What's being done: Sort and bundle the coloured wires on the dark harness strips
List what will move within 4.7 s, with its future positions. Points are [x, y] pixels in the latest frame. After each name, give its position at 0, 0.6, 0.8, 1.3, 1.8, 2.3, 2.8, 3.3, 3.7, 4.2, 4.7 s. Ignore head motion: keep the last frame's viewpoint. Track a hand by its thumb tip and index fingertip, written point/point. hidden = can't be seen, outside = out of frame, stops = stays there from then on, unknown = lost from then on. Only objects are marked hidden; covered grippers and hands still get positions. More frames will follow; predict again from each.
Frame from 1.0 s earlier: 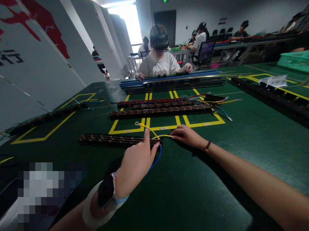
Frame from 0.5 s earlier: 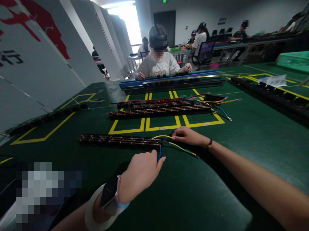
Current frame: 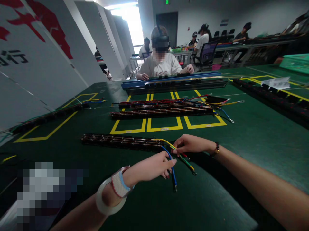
left hand: [177, 158]/[175, 163] [173, 149]/[178, 153] [173, 148]/[176, 153] [173, 150]/[176, 151] [174, 148]/[178, 154] [173, 148]/[178, 156] [173, 149]/[179, 152] [173, 149]/[180, 154] stops
right hand: [174, 154]/[176, 157] [175, 158]/[171, 153] [178, 157]/[175, 155] [177, 158]/[175, 155] [179, 134]/[180, 134] [177, 134]/[175, 132] [174, 163]/[185, 161] [189, 152]/[191, 155] [162, 130]/[160, 130] [157, 126]/[152, 125] [175, 139]/[170, 134]

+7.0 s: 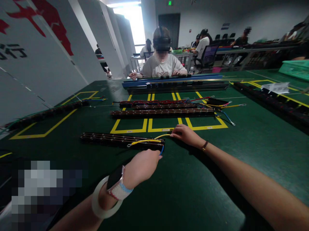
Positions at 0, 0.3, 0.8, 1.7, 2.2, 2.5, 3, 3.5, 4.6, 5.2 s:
right hand: [171, 136]/[172, 136] [171, 137]/[172, 136] [171, 137]/[171, 137] [176, 153]/[179, 155] [171, 146]/[174, 151] [172, 147]/[176, 152] [173, 150]/[173, 150] [176, 147]/[183, 149] [181, 151]/[177, 148] [181, 151]/[175, 147]

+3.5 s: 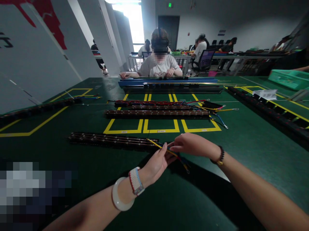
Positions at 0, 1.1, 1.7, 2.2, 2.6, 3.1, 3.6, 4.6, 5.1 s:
right hand: [171, 149]/[178, 151] [176, 153]/[172, 150] [176, 153]/[170, 150] [166, 166]/[163, 167] [175, 136]/[172, 137] [174, 136]/[170, 136] [171, 165]/[172, 158] [147, 132]/[148, 131] [133, 136]/[131, 134]

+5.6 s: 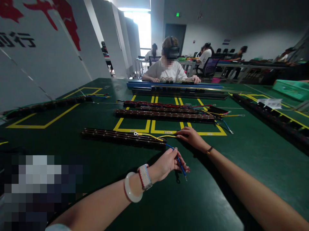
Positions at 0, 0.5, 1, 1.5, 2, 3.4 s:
short dark harness strip with coloured wires: [125, 137] [127, 137] [126, 137] [128, 136] [149, 129] [170, 120]
left hand: [176, 148]/[180, 155] [174, 156]/[170, 163] [160, 155]/[155, 161] [128, 151]/[126, 139] [137, 148]/[136, 132] [163, 124]/[160, 109]
right hand: [177, 136]/[176, 134] [177, 138]/[176, 137] [177, 137]/[176, 137] [179, 136]/[177, 137] [200, 122]/[199, 123] [269, 140]/[272, 135]

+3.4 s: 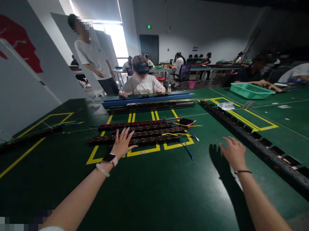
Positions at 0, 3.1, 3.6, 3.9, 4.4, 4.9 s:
long dark harness strip with coloured wires: [241, 135] hidden [179, 136] [100, 180] [96, 184] [89, 179]
left hand: [138, 145]/[134, 131] [152, 143]/[148, 129] [157, 182]/[168, 175] [125, 184]/[138, 182] [113, 181]/[122, 172] [101, 180]/[106, 166]

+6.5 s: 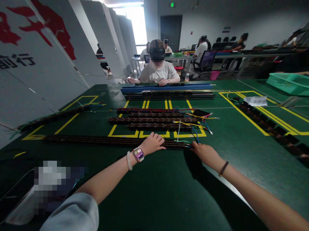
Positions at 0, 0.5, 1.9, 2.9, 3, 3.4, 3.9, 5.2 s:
long dark harness strip with coloured wires: [118, 142] [104, 144] [89, 144] [87, 144] [88, 145] [88, 144] [87, 144] [84, 145]
left hand: [165, 149]/[161, 142] [146, 151]/[142, 143] [163, 147]/[167, 150] [164, 147]/[166, 151] [163, 147]/[165, 151] [163, 146]/[166, 152] [163, 147]/[165, 153] [166, 153]/[168, 148]
right hand: [192, 149]/[193, 147] [174, 153]/[176, 153] [165, 152]/[163, 152] [167, 159]/[165, 155] [166, 159]/[165, 155] [172, 139]/[173, 139] [170, 139]/[171, 139] [143, 142]/[145, 143]

